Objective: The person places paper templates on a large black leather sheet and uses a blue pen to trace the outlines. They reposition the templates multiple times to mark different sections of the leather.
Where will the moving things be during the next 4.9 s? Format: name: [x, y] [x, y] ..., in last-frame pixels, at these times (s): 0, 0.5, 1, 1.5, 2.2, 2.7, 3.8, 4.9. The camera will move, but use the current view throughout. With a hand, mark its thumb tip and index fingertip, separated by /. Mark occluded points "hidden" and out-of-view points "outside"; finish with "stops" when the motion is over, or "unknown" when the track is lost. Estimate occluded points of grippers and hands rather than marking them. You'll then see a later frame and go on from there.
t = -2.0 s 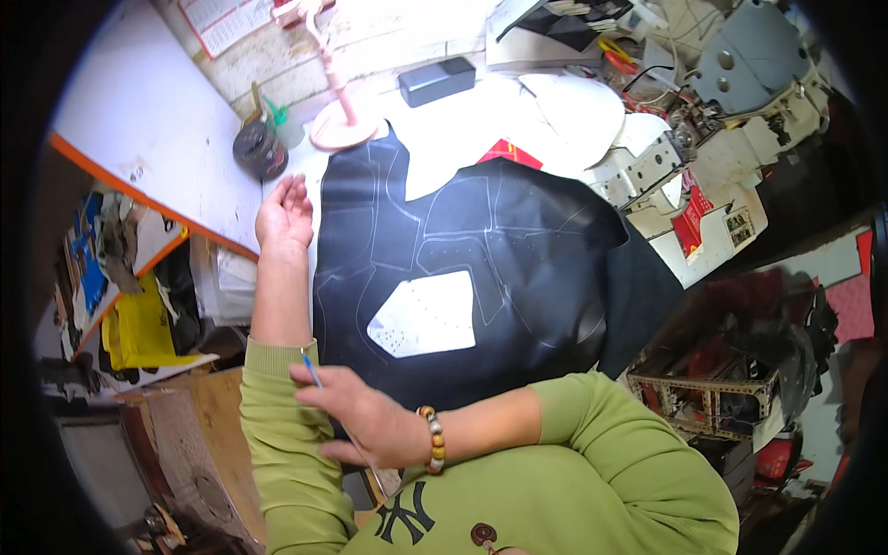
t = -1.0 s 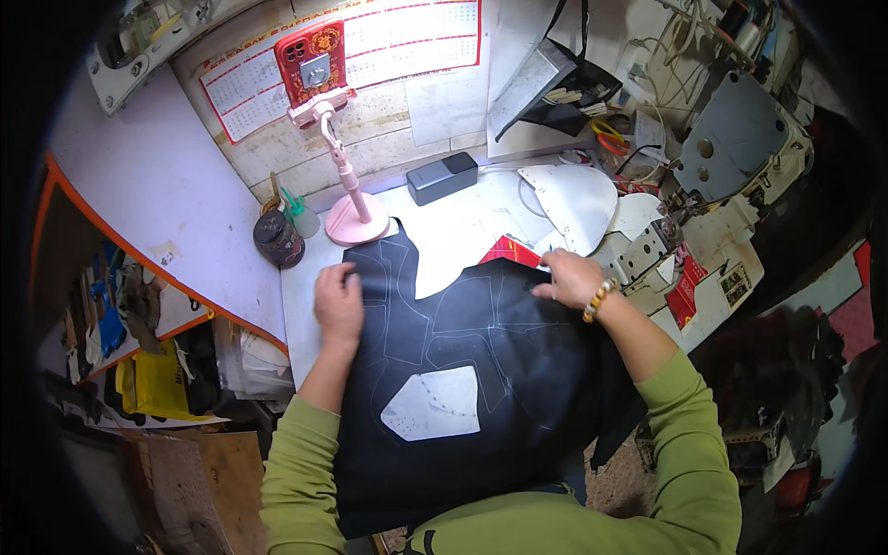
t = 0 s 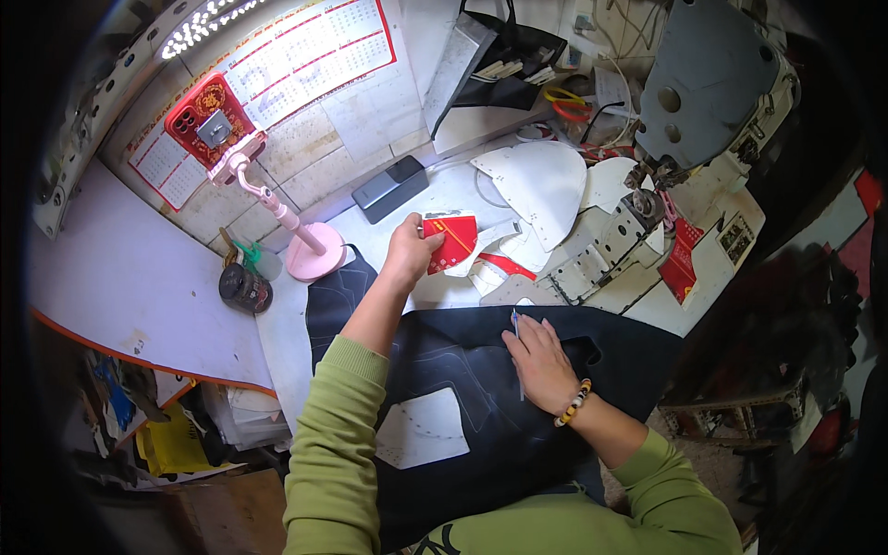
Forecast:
red fan-shaped template: [450, 241] [400, 247] [406, 255] stops
curved white strip template: [494, 234] [494, 234] [505, 273] [392, 234] [413, 253] stops
narrow red strip template: [508, 265] [508, 265] [508, 265] [508, 265] [508, 265] [508, 265] [503, 262] [424, 222]
left hand: [441, 233]/[433, 227] [386, 237]/[365, 230] [461, 295]/[453, 276] [375, 259]/[377, 249] [448, 284]/[446, 260] [494, 320]/[494, 294] [479, 270]/[472, 259] [510, 294]/[496, 276]

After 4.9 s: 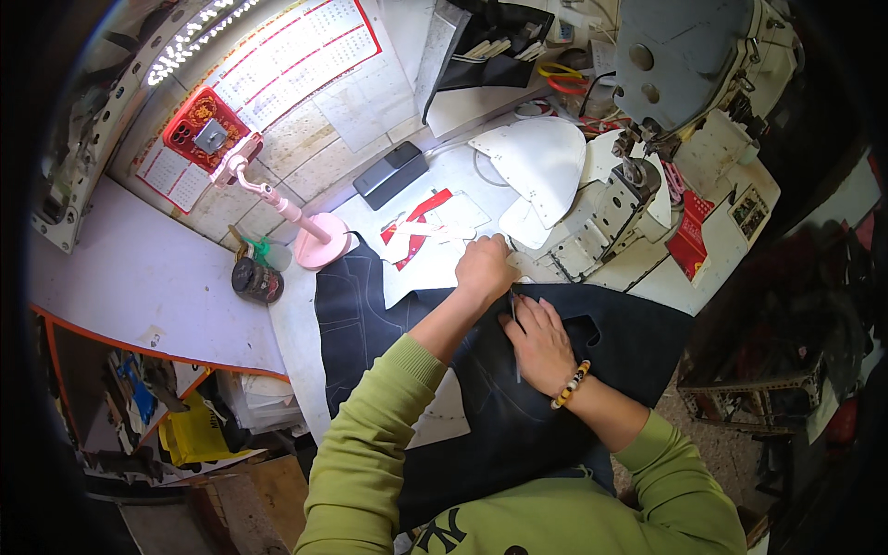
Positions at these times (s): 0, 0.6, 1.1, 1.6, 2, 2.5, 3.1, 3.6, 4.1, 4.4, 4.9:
blue pen: [516, 336] [514, 337] [514, 337] [514, 337] [521, 342] [530, 355] [519, 330] [520, 330] [527, 326] [530, 327] [517, 399]
white pentagonal perforated template: [437, 413] [437, 413] [437, 413] [437, 413] [437, 413] [437, 413] [437, 413] [437, 413] [410, 417] stops
grey curved template: [516, 261] [435, 203] [400, 212] [400, 212] [400, 212] [400, 212] hidden hidden hidden hidden hidden
long white strip template: hidden [499, 271] [511, 264] [399, 227] [385, 231] stops
small rounded white template: [523, 222] [523, 222] [523, 222] [523, 222] [527, 223] [486, 172] [427, 206] hidden hidden hidden hidden
left hand: [513, 273]/[499, 255] [421, 208]/[412, 179] [501, 277]/[503, 265] [444, 205]/[433, 177] [535, 230]/[501, 207] [503, 181]/[494, 172] [411, 246]/[414, 223] [421, 283]/[421, 263] [471, 441]/[454, 410] [482, 436]/[456, 402] [482, 435]/[457, 402]
right hand: [516, 337]/[504, 313] [515, 337]/[502, 317] [514, 337]/[503, 318] [512, 339]/[502, 320] [517, 335]/[507, 317] [524, 334]/[511, 314] [516, 334]/[505, 317] [514, 334]/[506, 316] [521, 330]/[509, 312] [525, 328]/[512, 311] [500, 400]/[484, 377]

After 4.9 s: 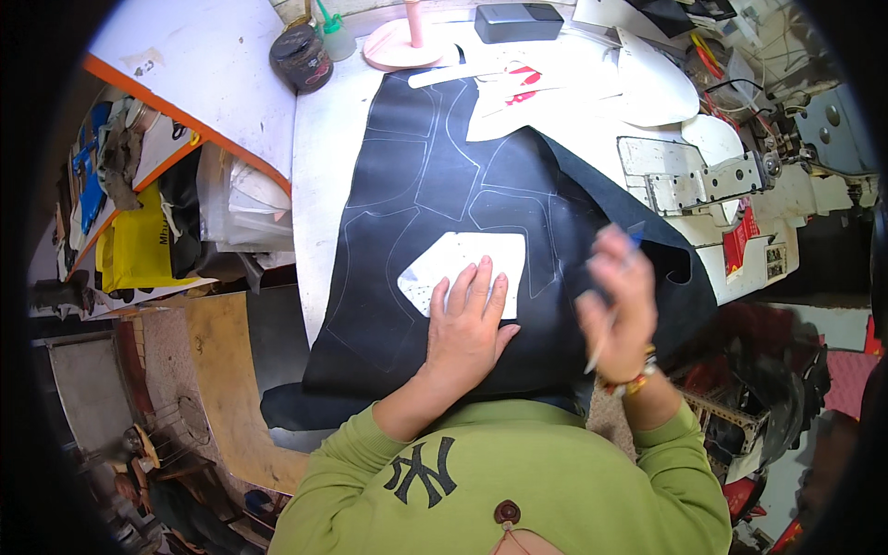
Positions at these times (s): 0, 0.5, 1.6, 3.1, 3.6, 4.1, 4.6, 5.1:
blue pen: [613, 298] [520, 334] [520, 334] [425, 280] [408, 266] [428, 241] [471, 210] [481, 210]
left hand: [508, 329]/[503, 280] [500, 317]/[500, 276] [499, 318]/[500, 272] [534, 317]/[519, 274] [535, 334]/[519, 292] [536, 337]/[518, 280] [534, 337]/[518, 275] [533, 335]/[518, 272]
right hand: [584, 293]/[593, 259] [499, 341]/[499, 310] [501, 339]/[499, 310] [410, 303]/[417, 288] [393, 285]/[401, 271] [405, 266]/[414, 255] [441, 231]/[449, 225] [454, 223]/[463, 223]

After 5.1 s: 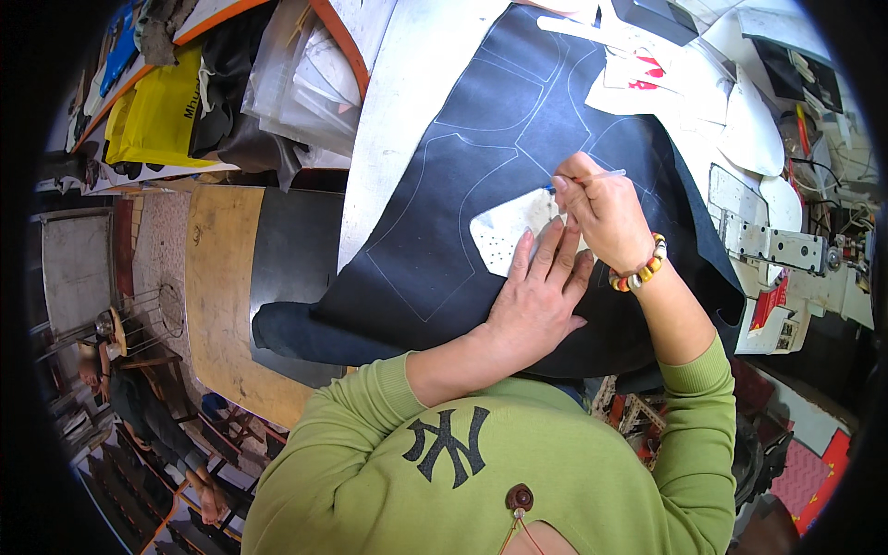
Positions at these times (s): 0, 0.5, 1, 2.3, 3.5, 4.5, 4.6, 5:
blue pen: [586, 180] [603, 194] [618, 196] [644, 239] [551, 299] [610, 322] stops
left hand: [578, 324]/[589, 255] [575, 321]/[588, 252] [574, 317]/[587, 254] [570, 282]/[596, 234] [515, 247]/[561, 243] [532, 270]/[566, 268] [533, 273]/[567, 270] [538, 300]/[574, 287]
right hand: [553, 183]/[560, 186] [567, 193]/[573, 198] [583, 197]/[587, 199] [625, 225]/[623, 228] [513, 294]/[515, 286] [585, 306]/[588, 308] [587, 306]/[590, 308] [593, 304]/[599, 307]

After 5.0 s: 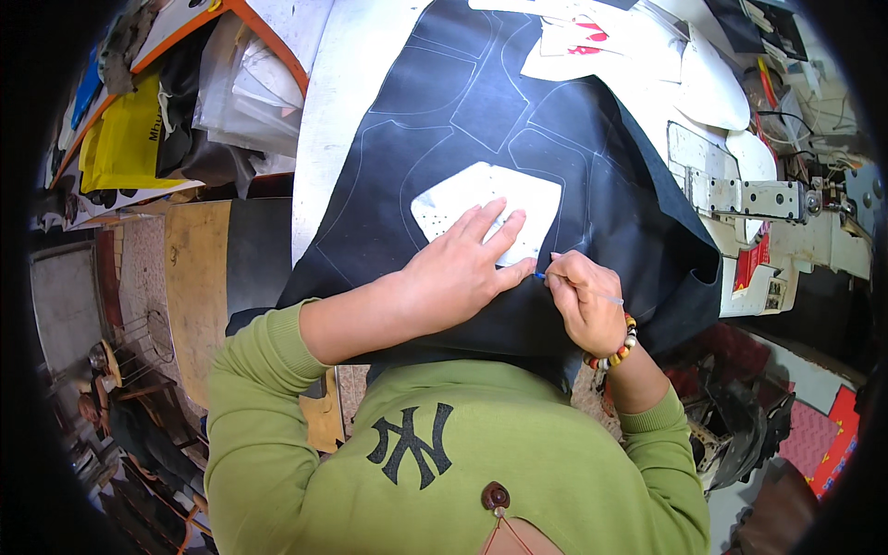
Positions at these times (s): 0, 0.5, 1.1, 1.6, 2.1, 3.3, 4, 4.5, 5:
blue pen: [577, 289] [584, 271] [583, 268] [576, 256] [584, 238] [560, 212] [545, 194] [530, 177] [658, 185]
black leather sheet: [502, 183] [502, 183] [502, 183] [502, 183] [502, 183] [502, 183] [502, 183] [502, 183] [526, 200]
left hand: [493, 276]/[530, 259] [502, 299]/[525, 261] [513, 314]/[531, 264] [515, 314]/[531, 263] [513, 314]/[533, 263] [514, 317]/[528, 265] [513, 311]/[528, 261] [513, 311]/[527, 261] [497, 306]/[520, 263]
right hand: [551, 274]/[557, 276] [560, 258]/[561, 259] [551, 256]/[558, 258] [542, 248]/[549, 252] [544, 233]/[544, 239] [523, 209]/[523, 215] [511, 185]/[514, 190] [501, 175]/[504, 176] [661, 185]/[655, 164]

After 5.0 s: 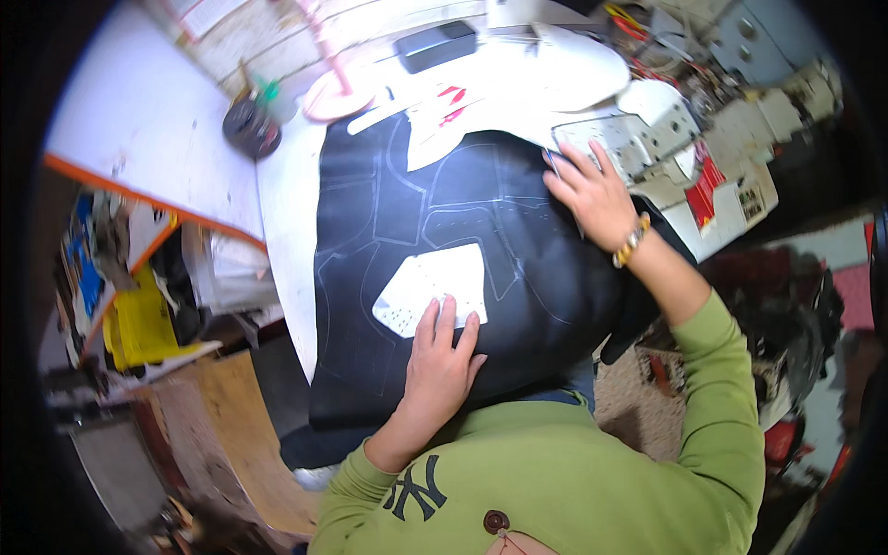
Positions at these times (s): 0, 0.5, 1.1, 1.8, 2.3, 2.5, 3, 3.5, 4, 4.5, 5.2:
blue pen: [563, 191] [582, 164] [491, 346] [536, 313] [625, 262] [669, 237] [685, 205] [634, 170] [640, 137] [520, 305] [545, 277]
white pentagonal perforated template: [434, 290] [433, 289] [429, 295] [439, 299] [538, 239] [582, 187] [606, 140] [543, 111] [549, 81] [448, 353] [232, 417]
left hand: [477, 357]/[476, 317] [443, 340]/[434, 303] [382, 292]/[369, 267] [495, 385]/[467, 324] [488, 388]/[490, 381] [418, 364]/[416, 373] [344, 325]/[349, 338] [345, 327]/[351, 341] [348, 327]/[353, 338] [423, 363]/[412, 333] [229, 434]/[230, 429]
right hand: [566, 190]/[552, 176] [570, 175]/[566, 155] [483, 346]/[478, 335] [504, 325]/[510, 297] [598, 250]/[604, 240] [642, 215]/[649, 204] [662, 167]/[669, 159] [609, 137]/[616, 128] [612, 110]/[619, 102] [492, 316]/[491, 305] [532, 289]/[529, 290]

